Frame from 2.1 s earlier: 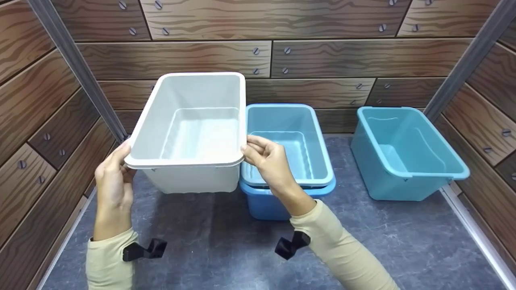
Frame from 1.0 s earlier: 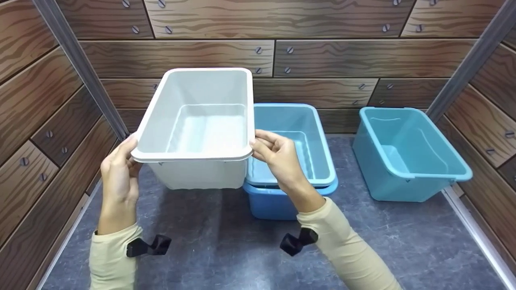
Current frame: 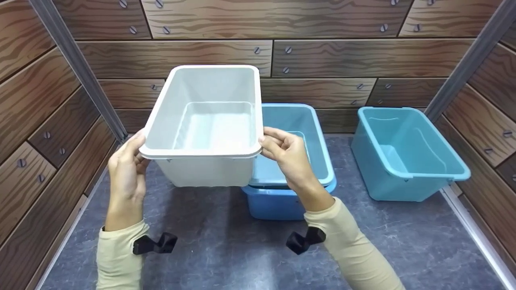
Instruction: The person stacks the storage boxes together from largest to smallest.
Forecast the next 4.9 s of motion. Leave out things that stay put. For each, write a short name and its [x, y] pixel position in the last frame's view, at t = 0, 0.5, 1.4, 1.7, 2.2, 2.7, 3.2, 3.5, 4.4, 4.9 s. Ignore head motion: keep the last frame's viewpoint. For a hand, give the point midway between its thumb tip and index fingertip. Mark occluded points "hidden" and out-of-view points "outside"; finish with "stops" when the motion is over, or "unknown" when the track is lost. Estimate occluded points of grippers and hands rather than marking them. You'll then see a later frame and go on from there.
white plastic storage box: [207, 124] [213, 125] [220, 124] [224, 124] [230, 125] [240, 125] [245, 122] [250, 121] [263, 122] [267, 122]
left hand: [157, 138] [163, 137] [171, 135] [176, 134] [182, 134] [193, 133] [197, 133] [202, 132] [217, 129] [221, 127]
right hand: [267, 138] [272, 137] [282, 136] [285, 135] [292, 135] [300, 135] [306, 128] [310, 125] [322, 126] [326, 125]

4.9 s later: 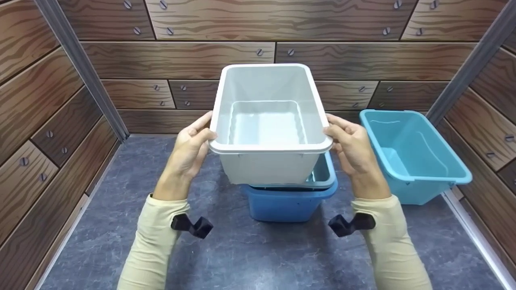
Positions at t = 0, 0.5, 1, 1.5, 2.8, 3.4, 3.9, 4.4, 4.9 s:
white plastic storage box: [269, 123] [275, 122] [280, 121] [284, 121] [292, 120] [293, 122] [293, 124] stops
left hand: [224, 129] [229, 127] [234, 127] [238, 127] [248, 126] [251, 128] [251, 130] [252, 132] [253, 135]
right hand: [328, 127] [333, 127] [339, 127] [343, 127] [349, 127] [349, 129] [349, 132] [348, 134] [346, 136]

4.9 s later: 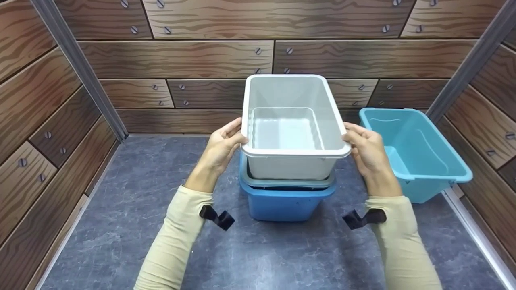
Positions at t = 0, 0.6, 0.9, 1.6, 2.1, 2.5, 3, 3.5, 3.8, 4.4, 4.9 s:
white plastic storage box: [292, 126] [291, 129] [291, 129] [290, 131] [289, 132] [289, 132] [288, 133] stops
left hand: [252, 135] [252, 137] [252, 138] [252, 141] [252, 142] [252, 144] [252, 145] [252, 147] stops
right hand: [345, 135] [344, 138] [344, 140] [342, 142] [340, 144] [339, 145] [339, 147] [338, 148] [338, 149] stops

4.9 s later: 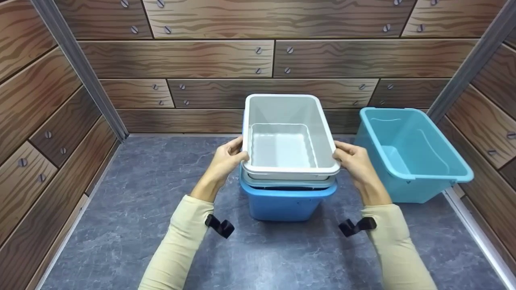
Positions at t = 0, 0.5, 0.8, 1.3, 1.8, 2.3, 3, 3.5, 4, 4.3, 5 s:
left hand: [253, 150] [254, 152] [254, 153] [254, 155] [253, 155] [252, 155] [245, 155] [246, 160] [249, 168] [256, 175] [279, 193]
right hand: [337, 152] [338, 152] [337, 153] [337, 155] [336, 156] [337, 157] [350, 158] [366, 165] [381, 172] [390, 177] [413, 183]

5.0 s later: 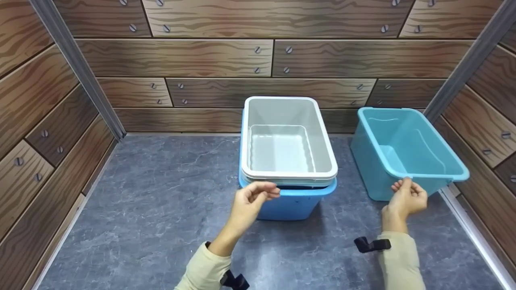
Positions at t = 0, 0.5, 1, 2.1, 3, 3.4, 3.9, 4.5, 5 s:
teal plastic storage box: [406, 153] [406, 153] [406, 153] [403, 153] [391, 156] [392, 156] [391, 155] [387, 157] [387, 157]
left hand: [279, 192] [301, 214] [314, 228] [320, 230] [323, 229] stops
right hand: [410, 182] [415, 185] [416, 180] [404, 174] [398, 180] [408, 184] [410, 185] [404, 186] [411, 187]

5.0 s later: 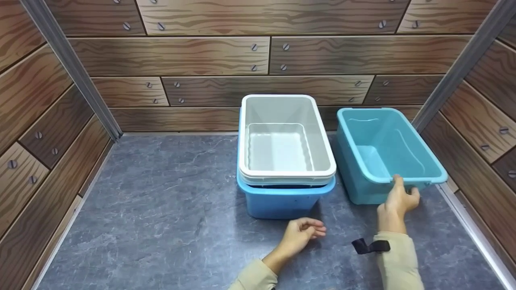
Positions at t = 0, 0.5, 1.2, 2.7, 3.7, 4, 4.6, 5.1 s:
teal plastic storage box: [385, 155] [385, 154] [379, 157] [374, 159] [370, 160] stops
left hand: [325, 228] [328, 225] [332, 221] [337, 215] [345, 196] [348, 188] [350, 183] [351, 183]
right hand: [410, 184] [409, 183] [398, 183] [400, 184] [399, 187] [402, 187] [398, 186] [396, 187]

